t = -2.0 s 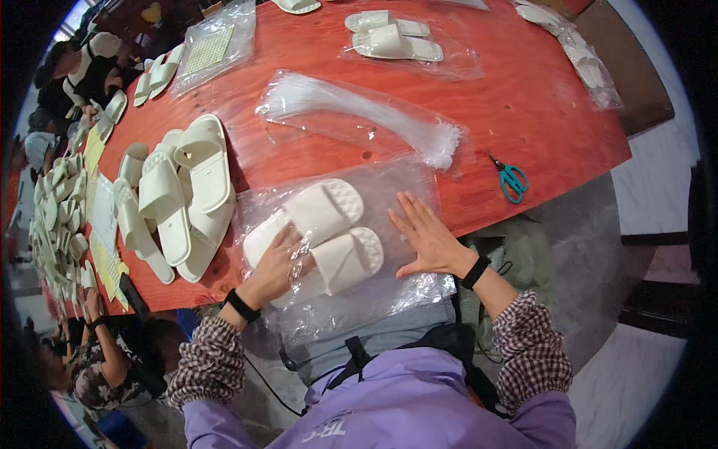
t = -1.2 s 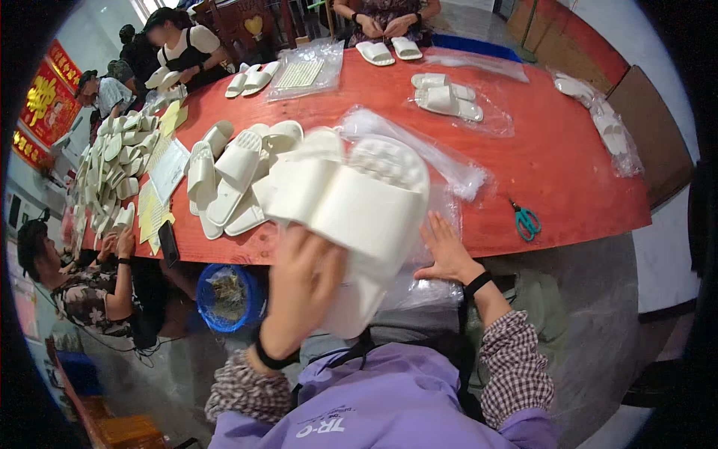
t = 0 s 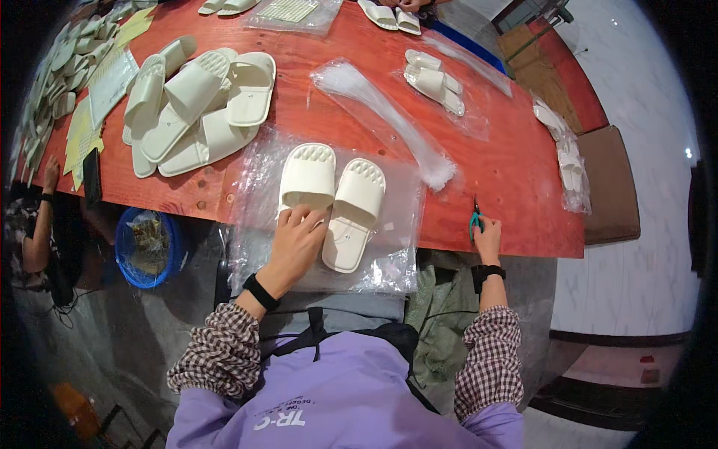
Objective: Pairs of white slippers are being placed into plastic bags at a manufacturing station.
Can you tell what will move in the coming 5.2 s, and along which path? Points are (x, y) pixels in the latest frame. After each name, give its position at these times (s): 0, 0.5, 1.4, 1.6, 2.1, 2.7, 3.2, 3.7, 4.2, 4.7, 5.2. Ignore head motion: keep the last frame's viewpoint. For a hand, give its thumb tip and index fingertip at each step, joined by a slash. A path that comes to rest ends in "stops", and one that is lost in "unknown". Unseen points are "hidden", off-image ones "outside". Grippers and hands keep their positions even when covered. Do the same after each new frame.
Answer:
pair of white slippers: (331, 207) (331, 207) (332, 205) (328, 207) (332, 209) (332, 209) (332, 209) (335, 205) (322, 215) (331, 213) (316, 212)
teal-handled scissors: (476, 221) (477, 226) (372, 251) (420, 238) (472, 222) stops
left hand: (321, 237)/(320, 232) (318, 242)/(320, 237) (316, 242)/(321, 234) (301, 243)/(305, 239) (220, 253)/(223, 252) (89, 270)/(90, 270) (282, 233)/(295, 219) (308, 223)/(314, 215) (313, 234)/(323, 222) (318, 224)/(323, 216) (315, 228)/(316, 222)
right hand: (476, 227)/(482, 214) (475, 231)/(475, 225) (369, 261)/(372, 262) (414, 244)/(408, 236) (466, 224)/(476, 223) (453, 198)/(450, 193) (447, 186)/(444, 183) (450, 184)/(449, 181) (442, 175)/(441, 175) (448, 180)/(447, 181) (448, 179)/(447, 182)

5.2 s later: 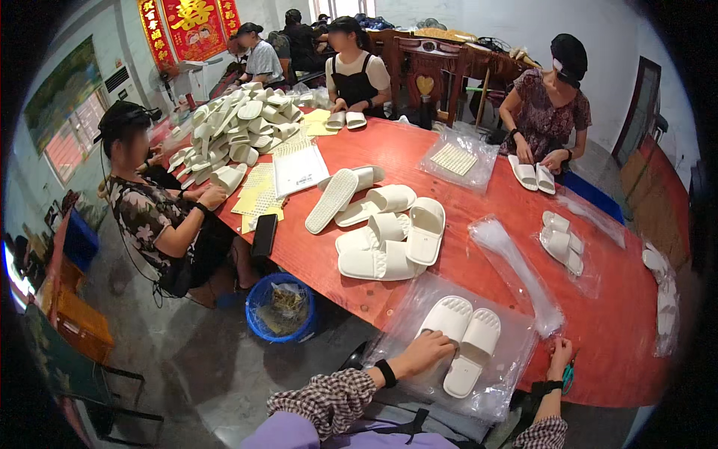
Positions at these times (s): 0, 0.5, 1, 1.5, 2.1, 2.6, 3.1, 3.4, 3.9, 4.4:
left hand: (446, 354)/(448, 350) (448, 358)/(451, 355) (434, 357)/(442, 350) (445, 354)/(452, 346) (436, 355)/(442, 348) (430, 359)/(438, 349) (288, 304)/(291, 303) (256, 303)/(255, 295) (440, 372)/(458, 354) (423, 383)/(428, 375)
right hand: (559, 335)/(559, 337) (623, 359)/(626, 360) (475, 335)/(481, 318) (460, 349)/(473, 320) (459, 348)/(477, 321) (458, 348)/(477, 320) (463, 346)/(480, 317) (483, 334)/(491, 317) (477, 410)/(469, 400) (508, 436)/(501, 422)

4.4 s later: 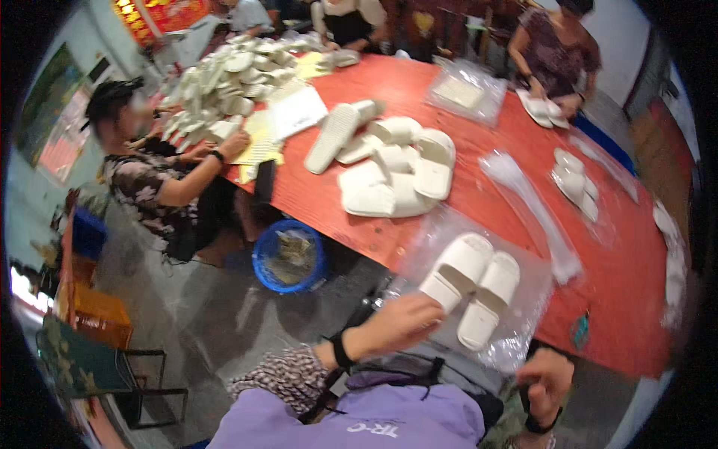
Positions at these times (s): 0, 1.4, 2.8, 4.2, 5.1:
pair of white slippers: (471, 287) (471, 287) (470, 286) (485, 293) (471, 287)
left hand: (435, 328)/(441, 319) (422, 343)/(418, 336) (462, 302)/(460, 297) (496, 251)/(500, 244) (484, 254)/(488, 253)
right hand: (528, 392)/(520, 374) (485, 331)/(486, 318) (489, 245)/(485, 239) (511, 255)/(508, 249) (497, 253)/(495, 250)

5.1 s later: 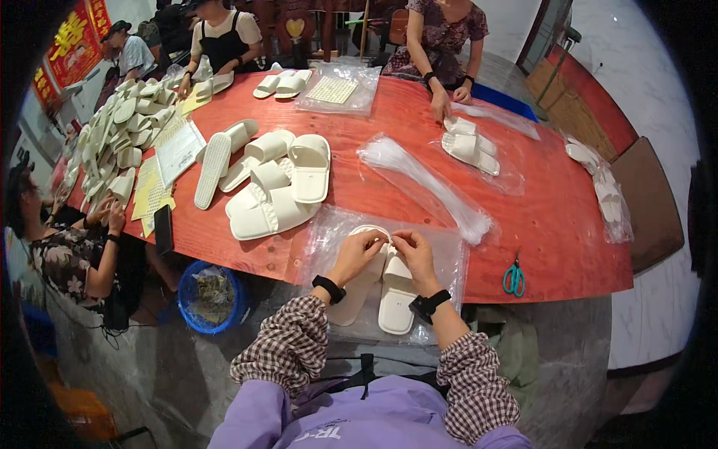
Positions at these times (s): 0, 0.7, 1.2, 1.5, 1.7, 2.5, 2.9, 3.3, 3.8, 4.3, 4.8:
pair of white slippers: (379, 277) (380, 278) (390, 278) (390, 278) (385, 277) (354, 266) (260, 168) (265, 171) stops
left hand: (382, 241)/(386, 240) (382, 241)/(385, 239) (388, 245)/(389, 243) (389, 245)/(387, 243) (386, 244)/(385, 228) (369, 284)/(360, 273) (268, 174)/(268, 169) (363, 285)/(374, 272) (356, 283)/(372, 268) (351, 285)/(368, 269) (349, 281)/(368, 266)
right hand: (396, 237)/(393, 234) (394, 237)/(394, 234) (400, 244)/(401, 243) (398, 243)/(398, 243) (403, 242)/(402, 236) (435, 278)/(433, 258) (428, 276)/(428, 257) (431, 279)/(433, 260) (549, 406)/(551, 404) (454, 383)/(454, 380) (543, 376)/(544, 378)

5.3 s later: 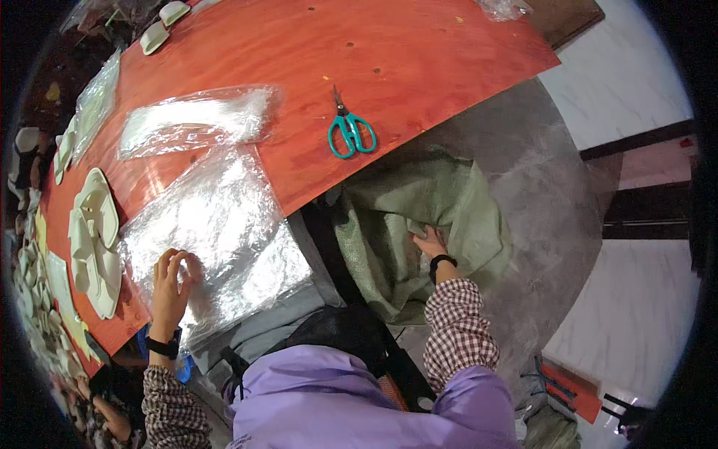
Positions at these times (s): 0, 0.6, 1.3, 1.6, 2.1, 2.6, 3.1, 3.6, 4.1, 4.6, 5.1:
pair of white slippers: hidden hidden hidden (439, 265) (487, 233) (245, 67) (219, 115) (190, 120) (205, 209) (207, 252) (233, 217)
clear plastic bag: hidden hidden hidden (448, 268) (500, 225) (242, 60) (220, 117) (168, 127) (193, 227) (200, 264) (206, 242)
bagged pair of white slippers: hidden hidden hidden hidden (545, 164) (342, 116) (174, 120) stops
bagged pair of white slippers: hidden hidden hidden hidden (447, 66) (130, 0) (123, 97) stops
left hand: (185, 281)/(183, 255) (186, 276)/(184, 253) (189, 275)/(186, 253) (192, 274)/(188, 252) (196, 271)/(193, 253) (207, 276)/(200, 253) (206, 276)/(198, 254) (210, 267)/(202, 245) (212, 269)/(202, 243) (201, 278)/(194, 255) (158, 278)/(158, 260)
right hand: (410, 236)/(429, 225) (417, 243)/(425, 227) (434, 253)/(437, 257) (473, 266)/(473, 271) (613, 220)/(605, 200) outside (241, 100)/(240, 44) (162, 44)/(149, 37) (242, 394)/(203, 352) (204, 201)/(199, 183) (260, 208)/(247, 168)

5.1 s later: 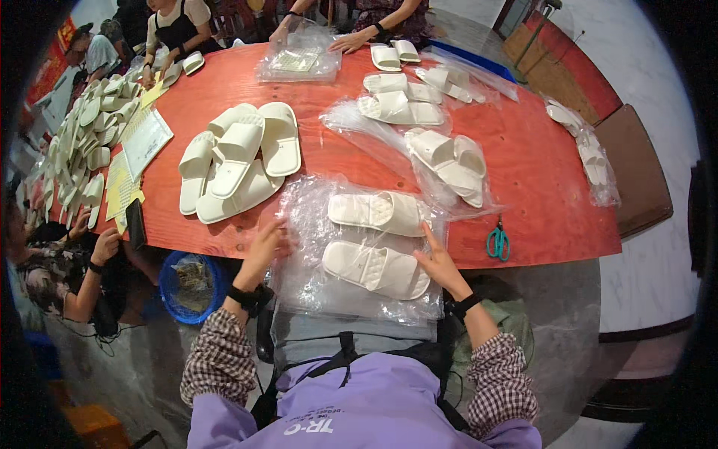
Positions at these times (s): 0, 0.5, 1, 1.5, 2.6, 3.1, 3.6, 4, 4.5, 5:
pair of white slippers: (377, 241) (375, 246) (375, 251) (377, 248) (306, 243) (200, 137) (232, 148) stops
clear plastic bag: (361, 245) (358, 250) (356, 255) (359, 250) (349, 252) (343, 253) (358, 252) stops
left hand: (294, 238)/(299, 224) (270, 264)/(281, 235) (333, 268)/(319, 263) (273, 261)/(290, 251) (300, 258)/(307, 249) (185, 165)/(191, 153) (354, 247)/(365, 218) (342, 234)/(351, 204) (353, 242)/(354, 214) (346, 244)/(341, 200)
right hand: (416, 251)/(425, 220) (418, 269)/(430, 228) (424, 256)/(423, 231) (430, 249)/(429, 223) (434, 256)/(434, 227) (427, 253)/(425, 226) (430, 254)/(432, 227) (428, 253)/(437, 227) (384, 315)/(368, 285) (406, 258)/(409, 223)

